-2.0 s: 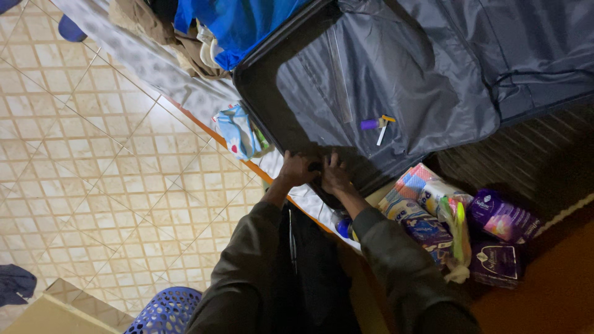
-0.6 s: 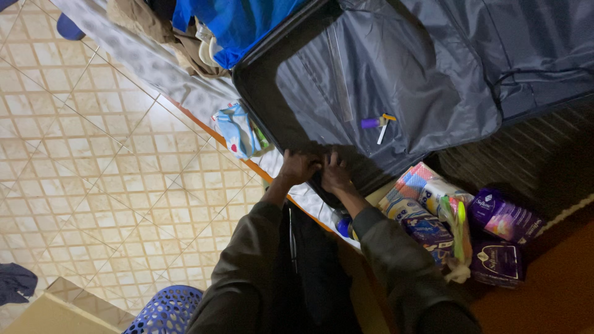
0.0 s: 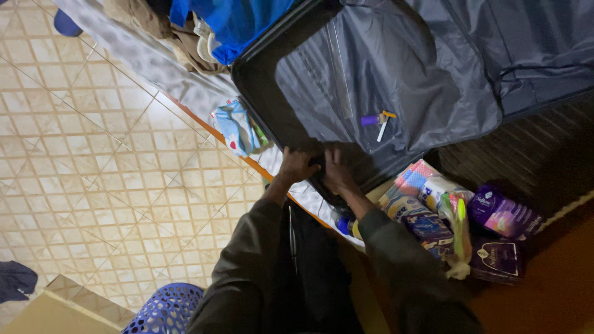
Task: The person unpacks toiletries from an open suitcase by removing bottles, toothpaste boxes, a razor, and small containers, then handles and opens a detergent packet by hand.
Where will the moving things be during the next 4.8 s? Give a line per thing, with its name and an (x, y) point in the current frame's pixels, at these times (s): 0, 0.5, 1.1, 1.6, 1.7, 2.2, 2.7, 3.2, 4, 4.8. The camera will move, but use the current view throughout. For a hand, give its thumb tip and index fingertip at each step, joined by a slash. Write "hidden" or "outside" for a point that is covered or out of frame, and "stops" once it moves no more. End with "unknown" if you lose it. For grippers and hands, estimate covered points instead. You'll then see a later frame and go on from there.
jar with blue lid: hidden (325, 159) (320, 142) (259, 126) (240, 120) (201, 76) (214, 92) stops
small yellow soap pack: hidden hidden (329, 144) (289, 147) (276, 145) (249, 112) (248, 109) (221, 104) (224, 112) (239, 121)
left hand: (318, 167)/(318, 155) (318, 165)/(318, 146) (320, 160)/(314, 133) (253, 148)/(225, 119) (229, 142)/(201, 113) (172, 100)/(140, 72) (167, 110)/(145, 91) (171, 126)/(162, 115) (184, 128)/(176, 122) (246, 116)/(252, 106)
right hand: (325, 173)/(327, 151) (323, 172)/(333, 154) (321, 159)/(331, 136) (275, 157)/(288, 139) (260, 152)/(268, 138) (223, 123)/(231, 116) (221, 121)/(233, 110) (195, 118)/(200, 102) (195, 132)/(194, 110) (257, 115)/(260, 102)

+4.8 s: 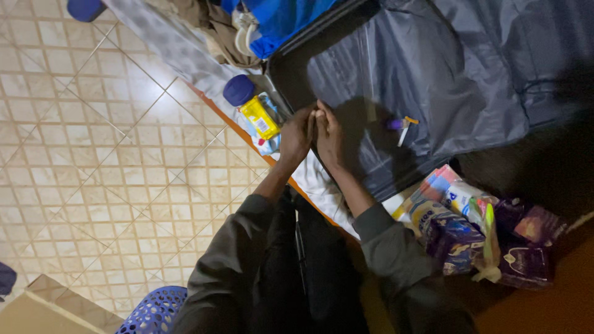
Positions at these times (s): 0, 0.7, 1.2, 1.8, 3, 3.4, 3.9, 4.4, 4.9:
orange and white razor: (406, 131) (406, 131) (408, 126) (373, 135) (349, 137) (349, 135) (344, 116) (323, 111) (269, 103)
small purple container: (394, 124) (394, 124) (394, 124) (362, 145) hidden hidden hidden hidden hidden
clear plastic ruler: (368, 71) (368, 71) (368, 71) (368, 71) (368, 71) (363, 87) (345, 84) (313, 82) (270, 83)
left hand: (312, 113)/(315, 105) (388, 126)/(389, 123) (387, 128)/(388, 127) (373, 139)/(372, 134) (365, 127)/(366, 134) (369, 131)/(366, 125) (365, 109)/(366, 115) (340, 109)/(343, 115) (280, 107)/(281, 113)
right hand: (320, 114)/(319, 103) (387, 122)/(391, 110) (401, 133)/(414, 121) (383, 135)/(385, 134) (377, 121)/(382, 108) (373, 135)/(381, 122) (376, 129)/(366, 129) (350, 133)/(354, 115) (295, 130)/(295, 108)

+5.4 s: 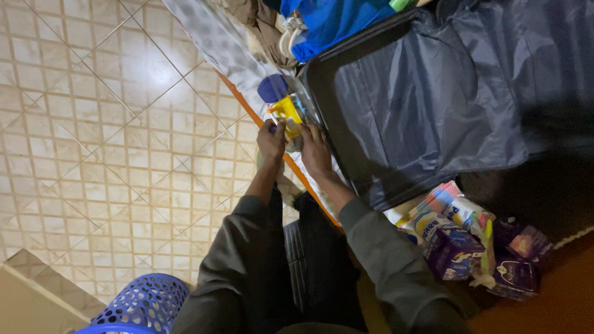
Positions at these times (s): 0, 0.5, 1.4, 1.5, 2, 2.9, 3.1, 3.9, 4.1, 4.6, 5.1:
orange and white razor: (277, 117) (286, 105) (294, 100) (295, 100) (292, 100) (297, 107) (296, 106) (295, 101) stops
small purple container: (273, 129) (281, 120) (280, 124) (281, 124) (278, 119) (285, 123) (282, 118) (284, 120) (284, 123) (307, 118) (310, 116)
clear plastic ruler: (283, 97) (278, 96) (274, 84) (277, 89) stops
left hand: (282, 121)/(281, 128) (288, 119)/(281, 107) (288, 124)/(277, 112) (288, 123)/(279, 112) (289, 117)/(275, 109) (292, 121)/(281, 105) (289, 117)/(279, 106) (292, 121)/(280, 109) (296, 124)/(280, 109) (315, 125)/(297, 113) (304, 126)/(305, 110)
right hand: (306, 141)/(301, 124) (297, 131)/(293, 118) (294, 128)/(295, 111) (293, 128)/(292, 111) (301, 126)/(299, 117) (300, 133)/(303, 127) (302, 130)/(299, 119) (307, 129)/(309, 115) (315, 132)/(316, 121) (319, 143)/(320, 124) (310, 142)/(316, 122)

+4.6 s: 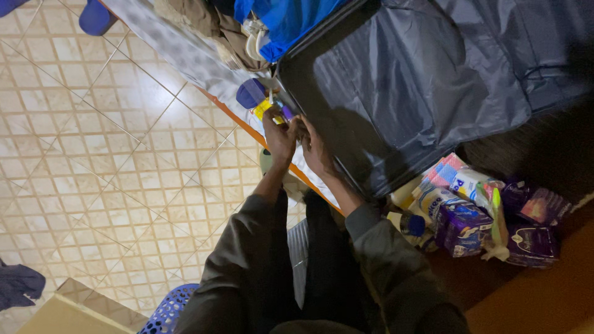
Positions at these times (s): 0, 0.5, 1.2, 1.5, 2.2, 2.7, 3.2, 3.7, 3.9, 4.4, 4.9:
left hand: (297, 118)/(276, 109) (285, 121)/(285, 104) (304, 110)/(311, 101) (306, 100)/(322, 90) (363, 119)/(372, 111) (369, 91)/(389, 90) (361, 82)/(379, 81) (342, 75)/(352, 76) (330, 70)/(336, 75) (310, 29)/(322, 35) (311, 25)/(325, 40)
right hand: (304, 135)/(301, 116) (297, 135)/(300, 115) (313, 113)/(316, 119) (308, 111)/(323, 88) (365, 118)/(369, 100) (383, 121)/(379, 101) (390, 105)/(385, 85) (353, 88)/(349, 76) (340, 73)/(331, 64) (319, 43)/(318, 30) (319, 49)/(323, 40)

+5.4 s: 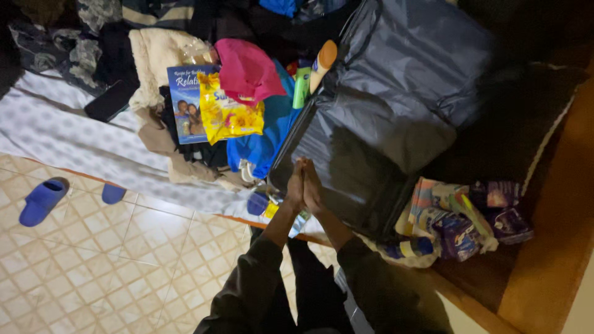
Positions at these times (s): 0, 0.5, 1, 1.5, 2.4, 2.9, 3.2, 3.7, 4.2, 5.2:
yellow Sunlight detergent packet: (231, 109) (231, 109) (231, 109) (231, 109) (231, 109) (231, 109) (222, 104) (205, 96) stops
left hand: (296, 161)/(309, 160) (297, 152)/(305, 149) (293, 152)/(303, 152) (275, 142)/(280, 138) (253, 139)/(251, 133) (242, 123)/(245, 122) (236, 120)/(245, 123) (280, 137)/(289, 142) (324, 153)/(332, 153) (408, 193)/(404, 184)
right hand: (304, 169)/(305, 160) (318, 158)/(308, 152) (306, 156)/(308, 148) (283, 144)/(277, 137) (264, 148)/(260, 138) (260, 142)/(258, 127) (260, 146)/(255, 131) (288, 151)/(285, 142) (339, 155)/(330, 153) (412, 200)/(396, 191)

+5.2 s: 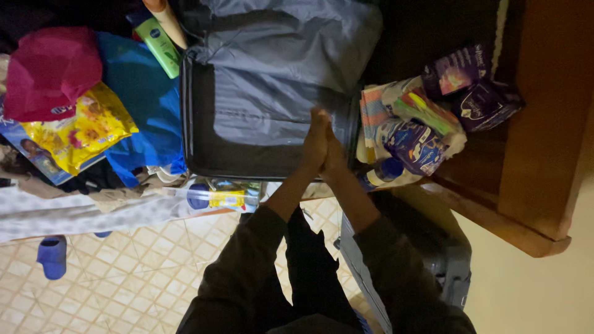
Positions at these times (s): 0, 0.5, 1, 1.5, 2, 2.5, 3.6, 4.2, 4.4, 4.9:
yellow Sunlight detergent packet: (79, 128) (79, 128) (79, 128) (79, 128) (79, 100) (59, 103) (162, 147) (163, 194) (152, 200) (191, 194)
pink fabric cap: (54, 73) (54, 73) (54, 73) (23, 58) (12, 46) (26, 66) stops
left hand: (322, 118)/(319, 107) (272, 142)/(272, 138) (104, 143)/(108, 139) (30, 95)/(16, 74) outside outside (89, 209)/(86, 169) outside/(97, 254) outside/(75, 279) outside/(100, 288)
right hand: (329, 124)/(313, 121) (269, 146)/(263, 138) (150, 149)/(142, 148) (74, 135)/(73, 140) (73, 99)/(73, 82) (66, 97)/(74, 90) (180, 193)/(175, 175) outside outside (250, 266)/(206, 237)

